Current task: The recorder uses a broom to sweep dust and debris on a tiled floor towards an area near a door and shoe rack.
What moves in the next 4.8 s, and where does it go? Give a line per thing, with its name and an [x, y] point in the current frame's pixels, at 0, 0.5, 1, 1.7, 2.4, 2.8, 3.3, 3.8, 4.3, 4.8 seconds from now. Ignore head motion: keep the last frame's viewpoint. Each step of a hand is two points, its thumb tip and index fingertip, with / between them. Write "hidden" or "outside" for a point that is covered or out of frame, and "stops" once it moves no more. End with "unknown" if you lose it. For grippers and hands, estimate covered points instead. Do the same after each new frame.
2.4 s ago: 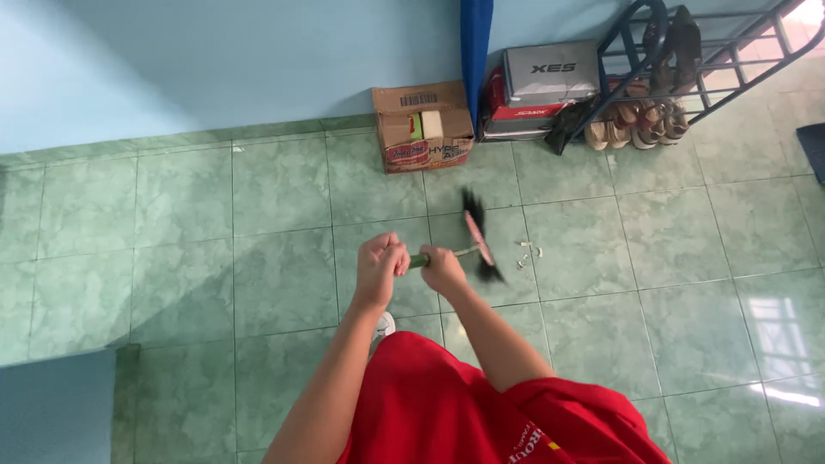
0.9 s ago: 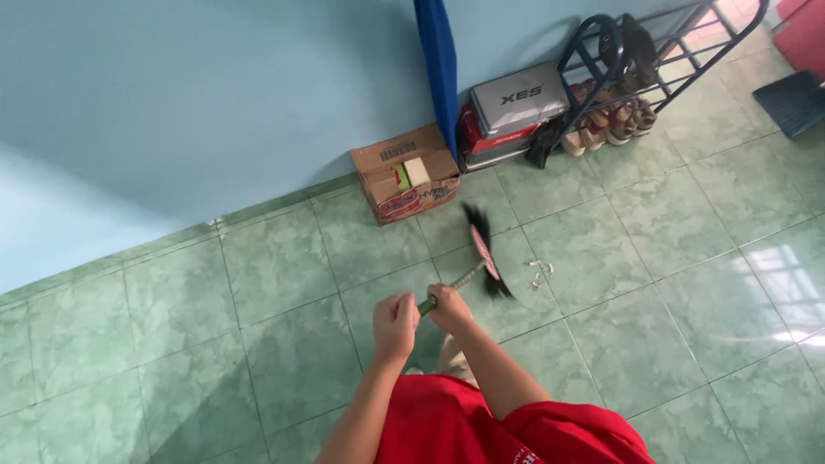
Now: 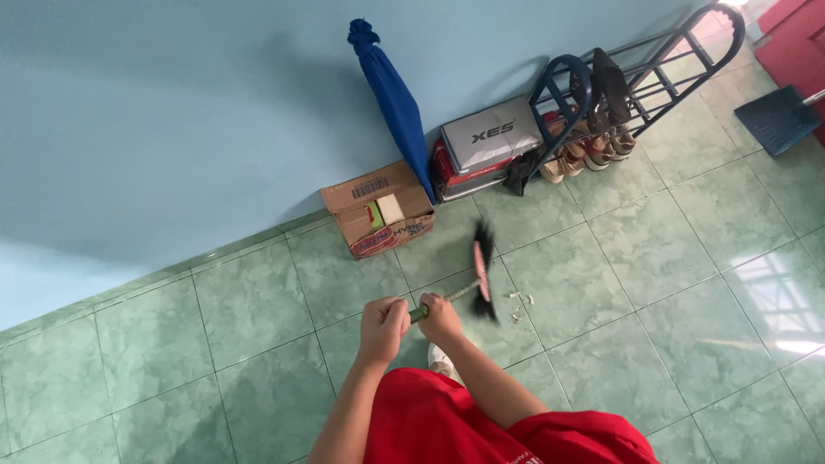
broom with green handle, pink head and black bristles: [469, 286] [447, 252] [467, 256] [477, 253] [464, 240] [499, 233] [469, 202] [447, 173] [488, 190] [555, 183]
left hand: [402, 300]/[396, 327] [393, 271]/[396, 295] [390, 260]/[394, 285] [420, 253]/[419, 275] [424, 236]/[417, 261] [421, 205]/[410, 227] [422, 174]/[410, 194] [392, 128]/[377, 149] [447, 152]/[431, 171] [490, 139]/[477, 154]
right hand: [421, 311]/[422, 306] [409, 285]/[407, 281] [416, 284]/[415, 280] [431, 277]/[433, 275] [419, 268]/[419, 264] [434, 247]/[435, 243] [419, 217]/[421, 212] [401, 189]/[403, 181] [438, 203]/[440, 200] [486, 199]/[486, 195]

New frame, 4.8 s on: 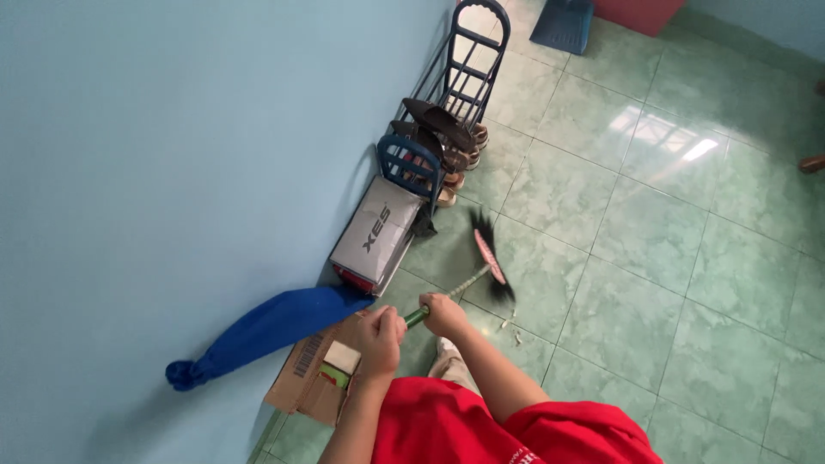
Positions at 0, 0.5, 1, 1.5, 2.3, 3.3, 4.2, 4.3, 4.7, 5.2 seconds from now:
broom with green handle, pink head and black bristles: [473, 277] [463, 236] [489, 200] [516, 184] [512, 191] [591, 373] [556, 376] [559, 357] [615, 355] [654, 418]
left hand: [393, 310]/[392, 335] [418, 259]/[419, 284] [436, 230]/[440, 253] [436, 204]/[438, 227] [419, 210]/[422, 232] [511, 293]/[491, 310] [526, 285]/[504, 298] [528, 272]/[505, 285] [581, 277]/[554, 289] [623, 346]/[604, 354]
right hand: [426, 316]/[424, 312] [432, 279]/[431, 275] [454, 252]/[453, 248] [469, 232]/[467, 227] [461, 236]/[459, 232] [512, 335]/[515, 332] [489, 320]/[492, 319] [492, 305]/[495, 303] [533, 311]/[538, 309] [572, 368]/[576, 362]

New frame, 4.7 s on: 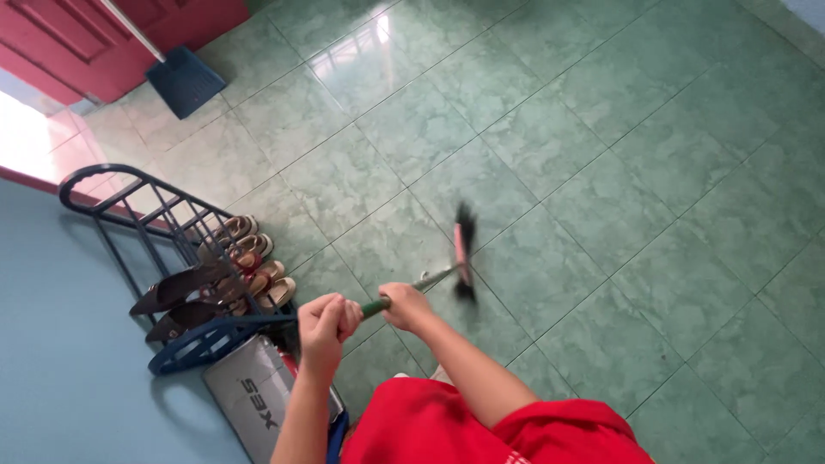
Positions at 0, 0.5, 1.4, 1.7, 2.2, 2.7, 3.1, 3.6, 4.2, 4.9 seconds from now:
broom with green handle, pink head and black bristles: [441, 275] [516, 255] [526, 221] [535, 231] [455, 220] [382, 233] [457, 290] [435, 306] [331, 266] [377, 268]
left hand: [338, 296]/[337, 327] [440, 258]/[439, 279] [439, 232]/[442, 256] [467, 235]/[468, 256] [381, 255]/[390, 277] [293, 258]/[299, 287] [373, 288]/[366, 309] [327, 286]/[321, 309] [205, 286]/[203, 319] [282, 274]/[282, 300]
right hand: [386, 307]/[387, 301] [459, 285]/[456, 278] [472, 260]/[470, 255] [485, 263]/[486, 257] [418, 268]/[417, 266] [354, 275]/[352, 271] [408, 307]/[408, 304] [375, 316]/[378, 312] [290, 295]/[291, 289] [337, 294]/[336, 288]

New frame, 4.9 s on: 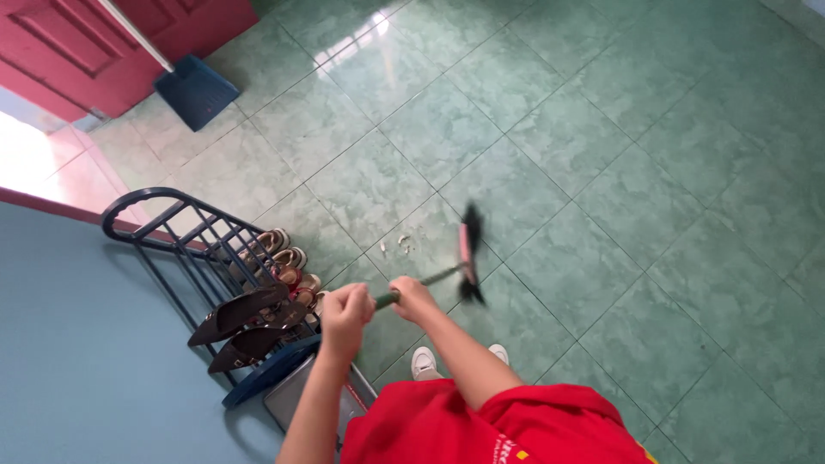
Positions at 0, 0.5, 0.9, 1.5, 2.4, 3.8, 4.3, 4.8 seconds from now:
broom with green handle, pink head and black bristles: [443, 273] [472, 242] [526, 239] [448, 158] [445, 127] [424, 193] [493, 280] [387, 242]
left hand: [363, 286]/[365, 313] [381, 255]/[379, 280] [450, 221]/[448, 239] [363, 184]/[374, 207] [396, 159]/[411, 177] [336, 229]/[343, 257] [410, 270]/[407, 291] [286, 274]/[288, 303]
right hand: [395, 301]/[393, 295] [420, 276]/[421, 270] [468, 257]/[468, 255] [402, 219]/[401, 218] [422, 194]/[418, 191] [387, 250]/[386, 245] [440, 300]/[440, 295] [338, 287]/[337, 281]

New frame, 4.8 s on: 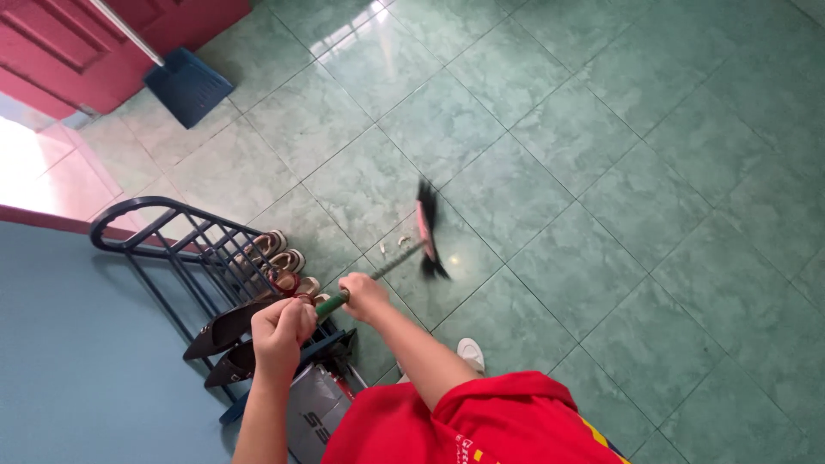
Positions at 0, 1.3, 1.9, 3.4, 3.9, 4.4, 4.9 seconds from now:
broom with green handle, pink head and black bristles: [401, 258] [448, 227] [465, 239] [473, 379] [430, 296] [403, 286] [389, 280]
left hand: [298, 301]/[301, 332] [340, 331]/[358, 355] [431, 378]/[458, 391] outside [476, 405]/[499, 410] [443, 360]/[470, 363] [422, 379]/[448, 387]
right hand: [348, 301]/[346, 295] [407, 292]/[405, 291] [455, 307]/[452, 308] [492, 417]/[489, 415] [457, 341]/[452, 344] [439, 326]/[433, 326] [420, 330]/[416, 331]

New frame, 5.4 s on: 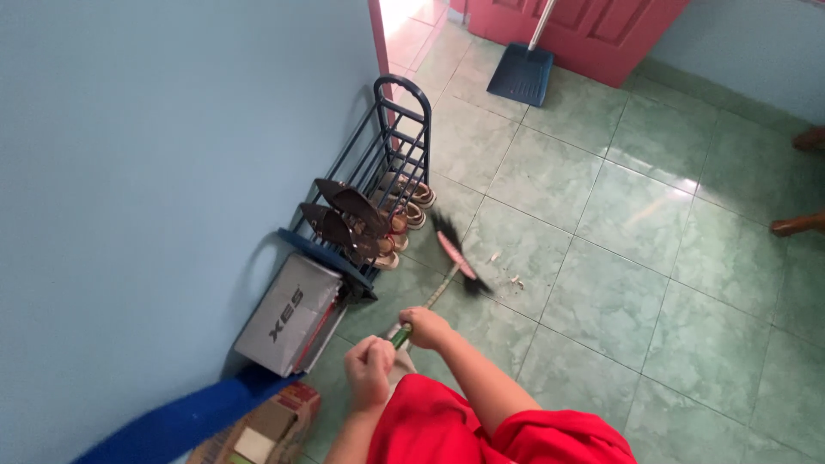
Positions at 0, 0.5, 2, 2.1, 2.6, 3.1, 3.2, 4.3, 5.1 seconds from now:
broom with green handle, pink head and black bristles: [445, 282] [431, 239] [494, 298] [506, 342] [474, 294] [501, 327] [504, 350] [591, 328] [605, 228]
left hand: [380, 341]/[379, 364] [327, 240]/[316, 255] [413, 228]/[394, 237] [427, 258]/[412, 268] [429, 232]/[405, 245] [432, 247]/[411, 260] [443, 275]/[423, 286] [535, 252]/[517, 271] [559, 189]/[555, 221]
right hand: [408, 329]/[403, 324] [383, 263]/[381, 260] [430, 271]/[434, 276] [438, 307]/[444, 309] [426, 267]/[430, 271] [439, 293]/[444, 299] [447, 312]/[450, 319] [521, 306]/[524, 307] [525, 243]/[531, 244]

